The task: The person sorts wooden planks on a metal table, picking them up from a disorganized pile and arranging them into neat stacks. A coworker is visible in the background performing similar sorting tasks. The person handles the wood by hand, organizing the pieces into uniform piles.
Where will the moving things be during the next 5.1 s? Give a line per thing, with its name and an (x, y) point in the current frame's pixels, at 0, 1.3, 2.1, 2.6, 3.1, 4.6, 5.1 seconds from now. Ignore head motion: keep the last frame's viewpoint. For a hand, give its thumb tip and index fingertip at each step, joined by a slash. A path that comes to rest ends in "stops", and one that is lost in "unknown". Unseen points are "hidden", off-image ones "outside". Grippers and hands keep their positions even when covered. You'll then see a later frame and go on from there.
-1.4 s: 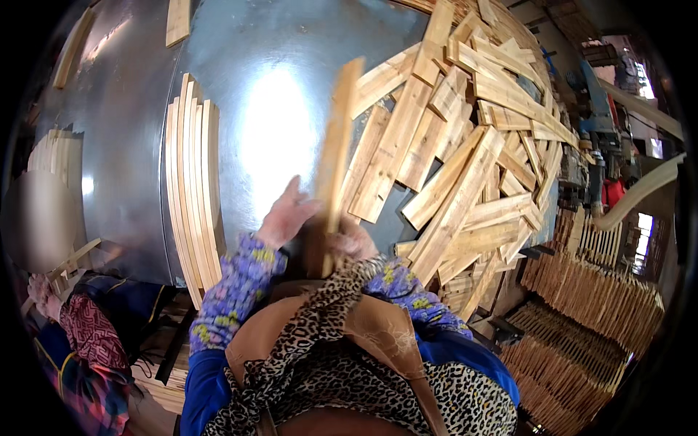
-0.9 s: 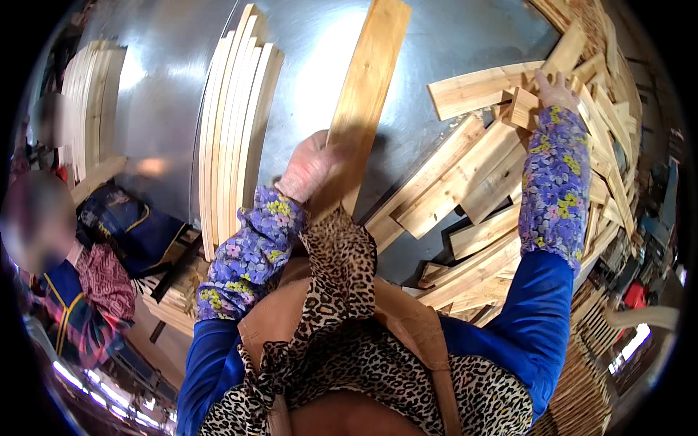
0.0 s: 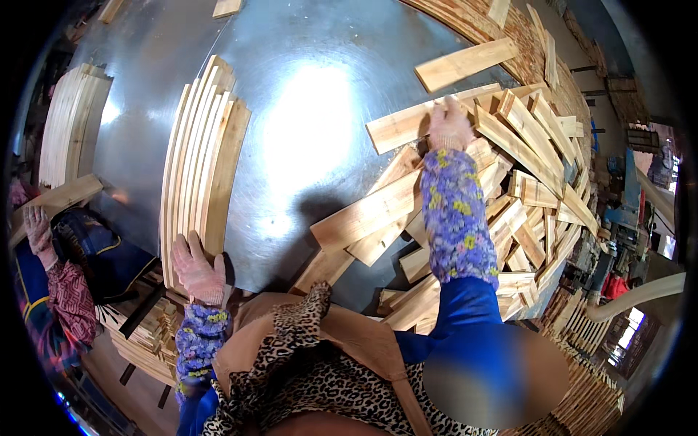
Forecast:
pale wooden plank: (387, 204) (397, 218) (186, 225) (122, 299) (178, 271) hidden hidden
tan wooden plank: hidden (503, 177) (401, 197) (322, 217) (261, 233) (168, 166) (168, 166)
light grooved wooden plank: (433, 117) (432, 123) (432, 123) (432, 123) (432, 123) (356, 78) (303, 136)
left hand: (216, 258)/(191, 230) (334, 195)/(338, 197) (221, 250)/(206, 224) (222, 263)/(220, 246) (240, 251)/(231, 220) (209, 183)/(190, 156) (308, 197)/(310, 191)
right hand: (436, 110)/(452, 104) (350, 224)/(354, 219) (439, 160)/(478, 167) (344, 230)/(357, 195) (296, 222)/(300, 182) (369, 111)/(388, 72) (314, 199)/(319, 193)

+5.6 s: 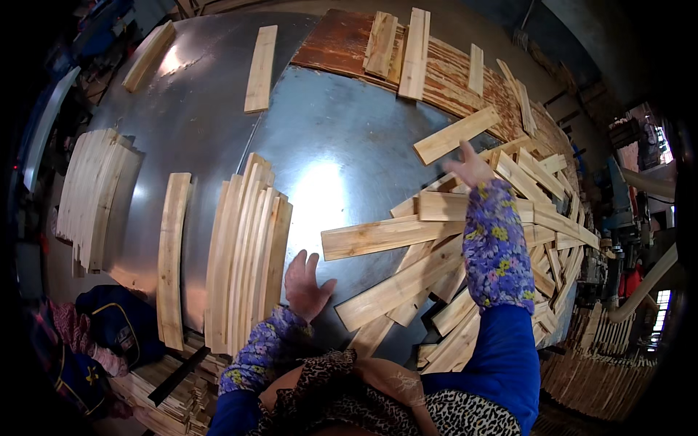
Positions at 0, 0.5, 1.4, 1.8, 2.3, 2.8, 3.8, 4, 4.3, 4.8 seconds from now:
streaked wooden plank: (395, 234) (427, 241) (273, 292) (278, 283) (278, 283) hidden hidden hidden hidden hidden
smooth pale wooden plank: (474, 208) (439, 200) (285, 286) (290, 280) (290, 280) hidden hidden hidden hidden hidden
knotty tan wooden plank: (404, 283) (404, 283) (404, 283) (395, 299) (360, 305) (297, 266) (295, 260) hidden hidden hidden
light wooden plank: hidden hidden (441, 334) (441, 334) (441, 334) (408, 293) (305, 264) (308, 263) hidden hidden
pale plank with dark knot and jagged end: hidden hidden hidden (449, 363) (449, 363) (449, 363) (357, 247) (343, 282) (310, 272) (309, 263)
orange-brown wooden plank: hidden hidden hidden hidden hidden (525, 274) (525, 274) (525, 274) (525, 274) (399, 206)
left hand: (334, 283)/(317, 257) (356, 280)/(347, 247) (301, 345)/(294, 328) (304, 353)/(298, 333) (344, 334)/(337, 324) (305, 321)/(287, 300) (293, 321)/(284, 300) (297, 320)/(284, 299) (340, 319)/(326, 297) (350, 309)/(345, 291)
right hand: (450, 172)/(463, 146) (472, 224)/(469, 195) (294, 337)/(297, 313) (399, 299)/(434, 283) (418, 288)/(437, 269) (406, 277)/(393, 272) (381, 264)/(366, 256) (343, 315)/(343, 300) (332, 316)/(331, 304) (438, 216)/(434, 178)

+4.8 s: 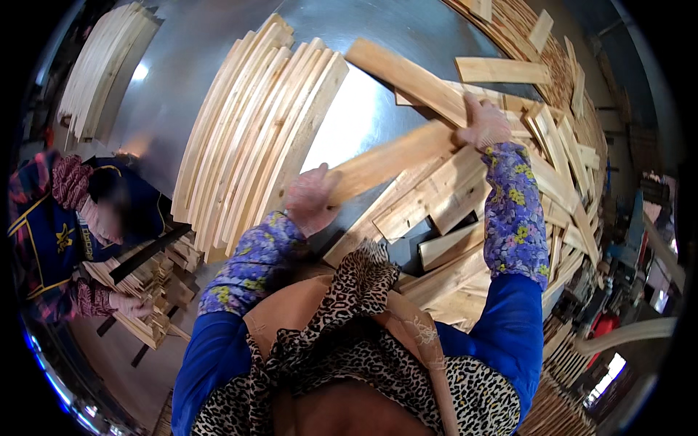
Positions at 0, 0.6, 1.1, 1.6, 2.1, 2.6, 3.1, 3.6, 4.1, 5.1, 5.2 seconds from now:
pale plank with dark knot and jagged end: (305, 133) (305, 133) (336, 135) (331, 139) (298, 138) (279, 110) (273, 126) (197, 111) stops
golden wooden plank: (387, 161) (351, 161) (375, 159) (373, 167) (368, 167) (367, 164) (385, 157) (306, 116) (301, 72) (309, 38) (305, 38)
orange-brown wooden plank: (425, 92) (320, 176) (348, 171) (348, 180) (344, 174) (341, 165) (368, 154) (269, 109) (289, 60) (301, 44) (297, 45)
reddish tan wooden plank: hidden hidden hidden hidden hidden hidden (571, 166) (571, 166) (479, 86) (314, 65) (310, 67)
left hand: (338, 200)/(339, 177) (317, 217)/(309, 208) (322, 234)/(324, 209) (310, 229)/(296, 185) (273, 192)/(291, 177) (289, 149)/(301, 130) (260, 138)/(290, 112) (253, 126)/(236, 100) (280, 154)/(278, 142) (277, 157)/(269, 124) (278, 156)/(270, 124)
right hand: (462, 133)/(469, 95) (344, 187)/(341, 182) (361, 189)/(370, 185) (358, 188)/(365, 183) (357, 189)/(364, 186) (359, 192)/(366, 187) (380, 197)/(379, 184) (303, 168)/(314, 161) (481, 112)/(481, 86) (464, 62)/(490, 74) (465, 68)/(491, 79)

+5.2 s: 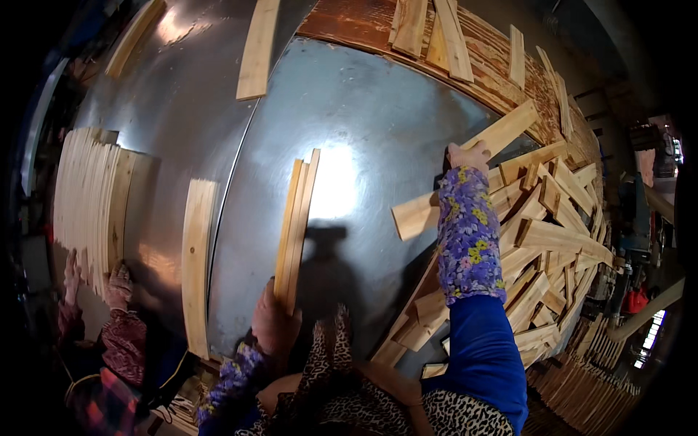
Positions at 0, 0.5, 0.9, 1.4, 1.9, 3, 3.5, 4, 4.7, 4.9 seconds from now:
golden wooden plank: (292, 234) (291, 265) (286, 286) (276, 290) (269, 304) (247, 261) (269, 239) (280, 247) (267, 286) (261, 278)
orange-brown wooden plank: (285, 234) (280, 266) (276, 286) (266, 292) (258, 303) (238, 261) (261, 238) (271, 245) (259, 286) (253, 279)
reddish tan wooden plank: (302, 227) (280, 334) (274, 353) (267, 346) (253, 388) (250, 286) (272, 273) (273, 310) (257, 363) (244, 364)
yellowish wooden plank: (494, 136) (361, 241) (301, 294) (292, 297) (284, 315) (263, 267) (286, 245) (294, 256) (282, 298) (272, 291)
wide tan wooden plank: hidden (508, 253) (508, 253) (352, 235) (316, 311) (284, 93) stops
long tan wooden plank: hidden hidden hidden hidden (466, 278) (494, 164) (413, 227) (474, 327) stops
pale knotty wooden plank: hidden hidden hidden hidden hidden (421, 243) (421, 243) (442, 241) (291, 300) (280, 293)
left hand: (295, 305)/(278, 277) (270, 281)/(290, 271) (263, 299)/(291, 297) (257, 307)/(278, 300) (251, 316)/(278, 307) (271, 334)/(229, 312) (283, 313)/(243, 289) (296, 317)/(262, 283) (260, 308)/(250, 287) (286, 325)/(251, 292)
right hand: (458, 147)/(485, 148) (353, 326)/(355, 287) (351, 331)/(347, 297) (395, 244)/(401, 226) (337, 308)/(336, 284) (457, 167)/(465, 126) (396, 204)/(406, 189) (402, 244)/(433, 221) (291, 335)/(302, 295) (303, 321)/(311, 289)

